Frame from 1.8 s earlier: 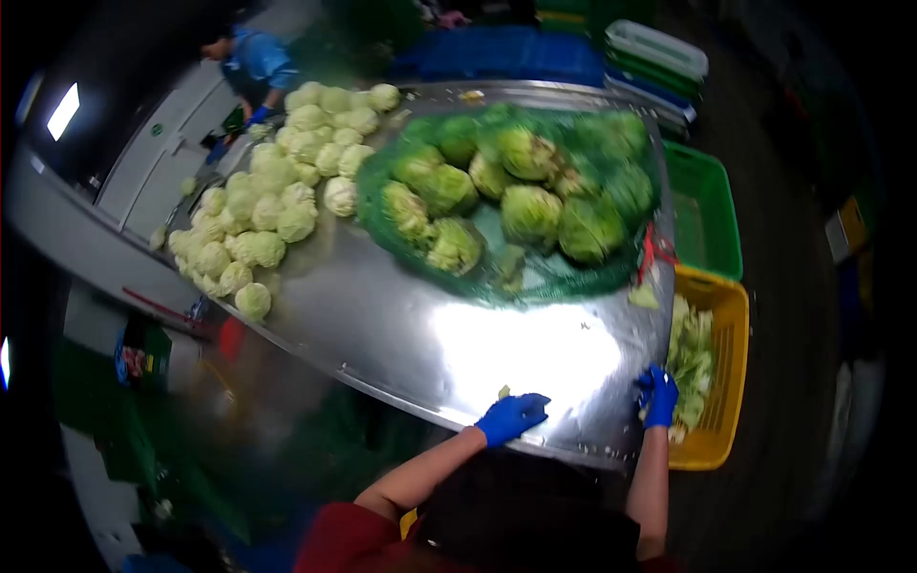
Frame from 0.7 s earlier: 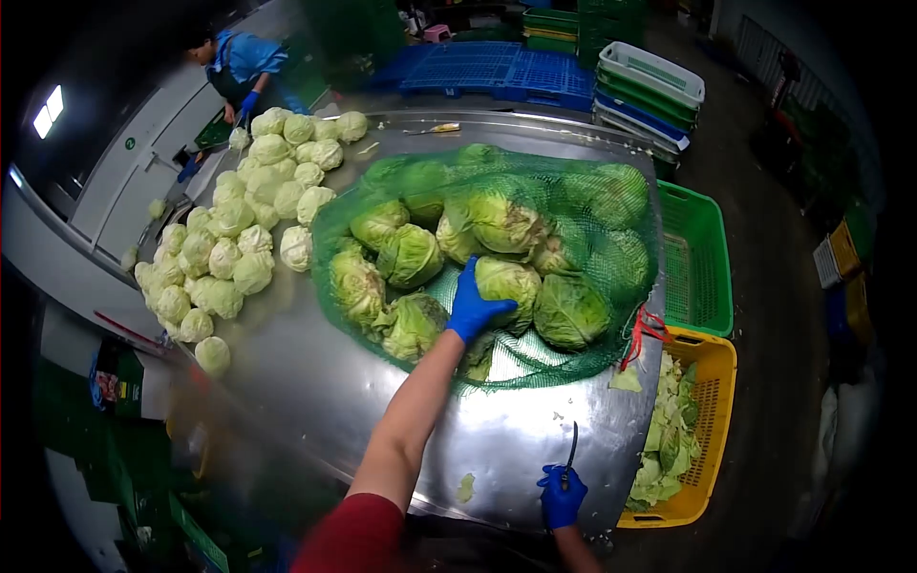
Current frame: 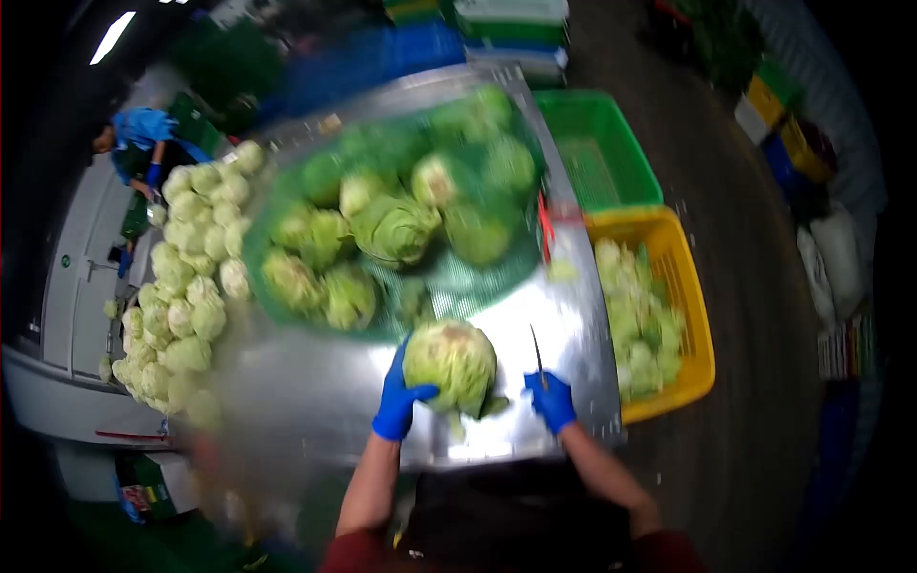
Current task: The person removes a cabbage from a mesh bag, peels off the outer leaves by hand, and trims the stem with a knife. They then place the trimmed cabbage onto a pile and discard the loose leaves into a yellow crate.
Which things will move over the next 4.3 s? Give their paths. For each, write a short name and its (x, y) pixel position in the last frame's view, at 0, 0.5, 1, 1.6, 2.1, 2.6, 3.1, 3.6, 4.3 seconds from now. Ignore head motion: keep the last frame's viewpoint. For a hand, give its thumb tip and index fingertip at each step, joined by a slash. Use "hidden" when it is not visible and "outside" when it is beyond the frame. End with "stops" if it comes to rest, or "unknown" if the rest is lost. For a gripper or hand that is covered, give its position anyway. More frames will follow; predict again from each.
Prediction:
small knife: (539, 358) (539, 402) (538, 387) hidden hidden hidden (532, 347) hidden hidden
large cabbage: (450, 365) (500, 392) (504, 387) (463, 420) (499, 399) (495, 395) (517, 383) (522, 386) (505, 389)
dark outer cabbage leaves: hidden hidden hidden (510, 427) (614, 332) (635, 335) stops
bunch of loose cabbage leaves: hidden hidden hidden hidden hidden (556, 379) (554, 437) stops
left hand: (439, 384)/(417, 334) (517, 413)/(472, 354) (518, 400)/(477, 344) (469, 427)/(431, 394) (492, 412)/(474, 364) (483, 406)/(476, 359) (537, 411)/(485, 351) (541, 412)/(496, 353) (527, 414)/(480, 365)
right hand: (528, 380)/(525, 380) (538, 411)/(544, 402) (534, 402)/(544, 396) (515, 427)/(520, 391) (549, 382)/(564, 348) (573, 367)/(581, 355) (534, 374)/(553, 347) (550, 349)/(561, 345) (517, 385)/(531, 347)

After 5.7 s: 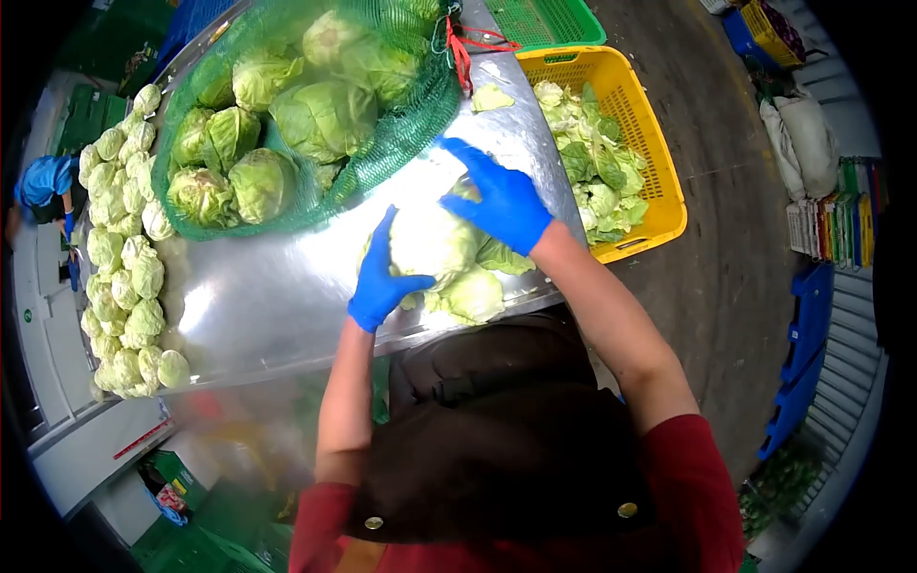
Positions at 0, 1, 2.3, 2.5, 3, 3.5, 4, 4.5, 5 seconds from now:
small knife: hidden (473, 154) (431, 164) (423, 171) (436, 169) (439, 204) (414, 213) (541, 140) (433, 208)
large cabbage: (431, 241) (440, 223) (437, 254) (440, 249) (427, 278) (433, 268) (406, 295) (377, 288) (404, 272)
bunch of loose cabbage leaves: (480, 284) (480, 284) (480, 284) (480, 284) (480, 284) (480, 284) (480, 284) (501, 200) (555, 168)
left hand: (432, 278)/(394, 207) (468, 248)/(396, 197) (476, 281)/(398, 227) (472, 261)/(410, 221) (454, 290)/(405, 248) (458, 278)/(412, 233) (436, 315)/(381, 273) (327, 300)/(356, 270) (369, 266)/(401, 237)
right hand: (446, 203)/(448, 146) (466, 175)/(485, 173) (438, 196)/(444, 189) (424, 214)/(430, 193) (425, 206)/(440, 199) (433, 233)/(439, 196) (426, 248)/(435, 206) (536, 179)/(545, 149) (436, 263)/(428, 209)

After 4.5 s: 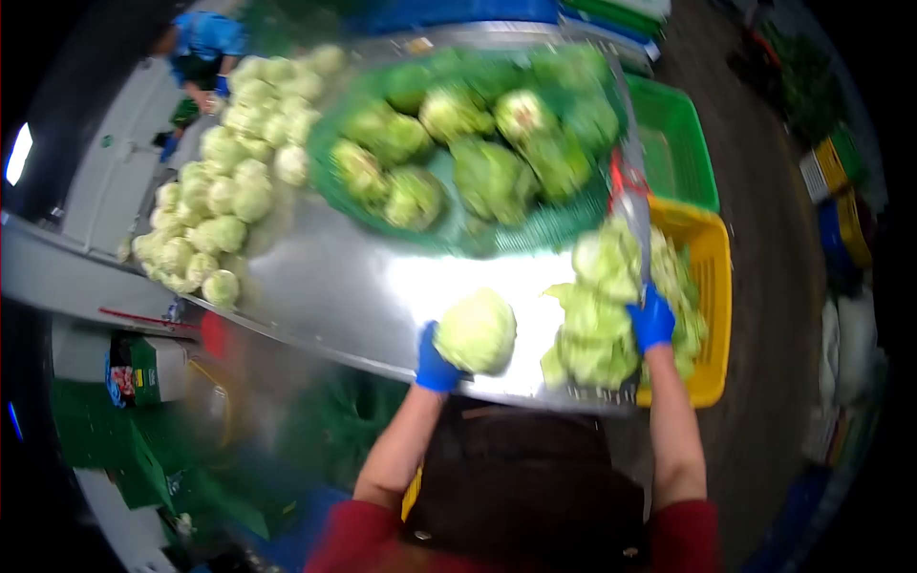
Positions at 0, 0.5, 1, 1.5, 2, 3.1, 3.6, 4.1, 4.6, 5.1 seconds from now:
small knife: (643, 279) (563, 293) (534, 298) (611, 319) (581, 326) (584, 323) (587, 321) (556, 303) (552, 318) (576, 330)
large cabbage: (476, 332) (506, 332) (459, 321) (336, 275) (196, 172) (262, 158) hidden hidden hidden hidden
round cabbage: (411, 198) (411, 198) (411, 198) (411, 198) (411, 198) (411, 198) (415, 201) (449, 287) (503, 323) (540, 312)
bunch of loose cabbage leaves: (599, 312) (649, 304) (649, 304) (649, 304) hidden hidden hidden hidden hidden hidden
left hand: (427, 321)/(460, 311) (477, 313)/(513, 304) (429, 302)/(462, 286) (317, 274)/(330, 255) (181, 198)/(194, 184) (279, 159)/(288, 165) (427, 177)/(410, 163) (418, 310)/(402, 281) (503, 339)/(480, 281) (548, 332)/(549, 272)
right hand: (627, 308)/(642, 288) (549, 333)/(556, 292) (528, 315)/(518, 316) (616, 302)/(610, 305) (584, 309)/(579, 312) (576, 314)/(573, 314) (574, 312)/(572, 315) (538, 298)/(545, 285) (539, 331)/(530, 334) (575, 346)/(581, 346)

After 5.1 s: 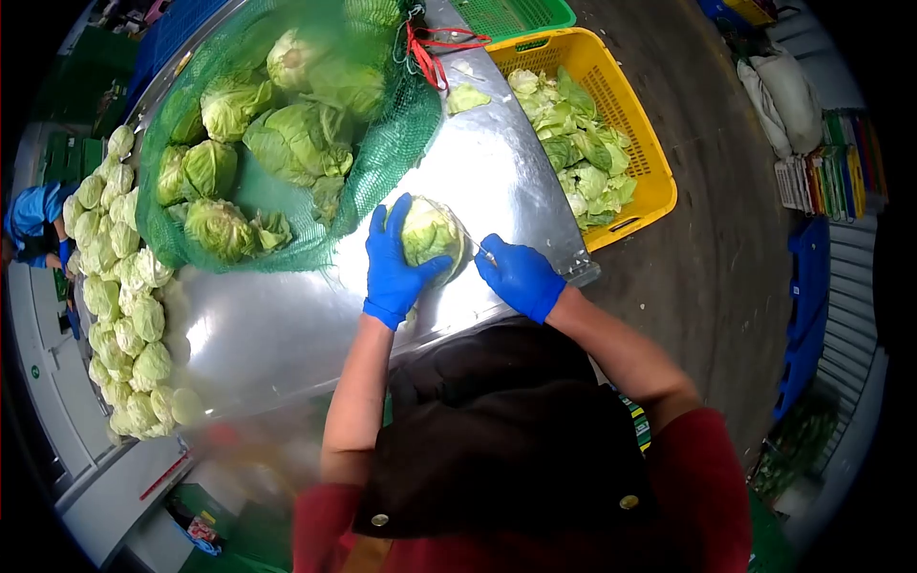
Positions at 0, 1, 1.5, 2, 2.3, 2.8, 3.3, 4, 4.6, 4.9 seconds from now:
small knife: (473, 241) (470, 247) (478, 236) (487, 222) (459, 214) (437, 194) (438, 207) (439, 226) (425, 217) (439, 175)
round cabbage: (428, 239) (388, 298) (427, 267) (447, 227) (451, 221) (435, 227) (440, 236) (431, 261) (435, 238) (441, 256)
large green cabbage leaf with stem end: hidden (430, 261) (507, 149) stops
left hand: (444, 261)/(404, 200) (402, 319)/(347, 277) (427, 295)/(395, 222) (474, 257)/(397, 198) (483, 248)/(408, 187) (464, 237)/(417, 204) (465, 269)/(396, 221) (430, 298)/(381, 224) (464, 258)/(400, 209) (463, 292)/(398, 230)
right hand: (481, 260)/(489, 253) (459, 262)/(452, 244) (437, 278)/(425, 221) (454, 239)/(480, 206) (483, 236)/(490, 192) (447, 208)/(451, 195) (447, 199)/(456, 187) (419, 251)/(414, 210) (457, 231)/(446, 199) (450, 193)/(465, 188)

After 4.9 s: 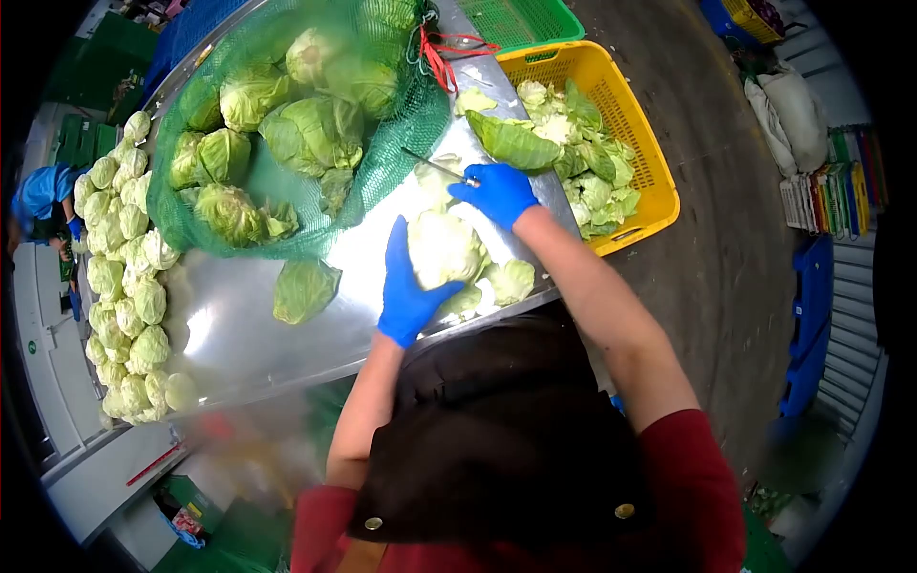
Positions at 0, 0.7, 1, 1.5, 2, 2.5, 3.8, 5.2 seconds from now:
small knife: (444, 170) (501, 216) (471, 203) (445, 225) (477, 180) (520, 223) (445, 215) (489, 203)
round cabbage: (443, 251) (411, 245) (444, 242) (440, 233) (437, 256) (415, 260) (425, 264) (379, 267)
left hand: (462, 283)/(401, 220) (390, 282)/(374, 230) (392, 259)/(377, 229) (470, 245)/(406, 200) (457, 289)/(396, 227) (424, 299)/(380, 236) (441, 285)/(382, 240) (332, 280)/(357, 255)
right hand: (454, 187)/(469, 185) (492, 229)/(499, 210) (453, 218)/(448, 195) (468, 243)/(465, 194) (455, 189)/(469, 192) (504, 232)/(509, 225) (446, 247)/(447, 223) (467, 213)/(473, 182)

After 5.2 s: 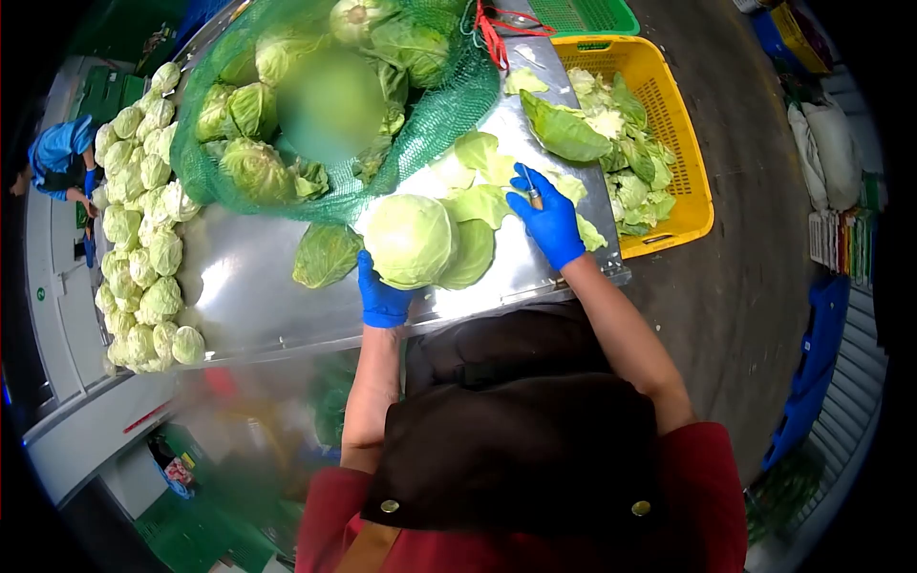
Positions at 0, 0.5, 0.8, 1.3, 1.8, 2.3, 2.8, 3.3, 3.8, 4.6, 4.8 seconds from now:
small knife: (532, 189) (506, 190) (474, 200) (469, 206) (465, 211) (462, 174) (459, 172) (491, 212) (462, 198) (566, 215) (555, 167)
round cabbage: (410, 241) (419, 238) (462, 214) (469, 220) (464, 221) (458, 232) (463, 238) (431, 248) (444, 238) (389, 275) (384, 258)
bunch of pale cabbage leaves: (494, 193) (494, 193) (494, 193) (494, 193) (494, 193) (494, 193) (494, 193) (494, 193) (494, 193) (486, 220) (490, 219)
left hand: (359, 249)/(387, 225) (395, 267)/(378, 198) (496, 238)/(423, 185) (498, 244)/(433, 189) (489, 251)/(426, 193) (476, 266)/(413, 210) (482, 268)/(421, 210) (445, 286)/(392, 226) (458, 273)/(396, 212) (353, 294)/(360, 254) (328, 276)/(359, 236)
right hand: (508, 196)/(518, 165) (489, 209)/(494, 180) (495, 229)/(502, 187) (472, 178)/(490, 185) (485, 230)/(493, 186) (467, 206)/(492, 160) (470, 191)/(485, 188) (479, 235)/(493, 225) (442, 226)/(446, 182) (540, 176)/(544, 188) (526, 173)/(537, 141)

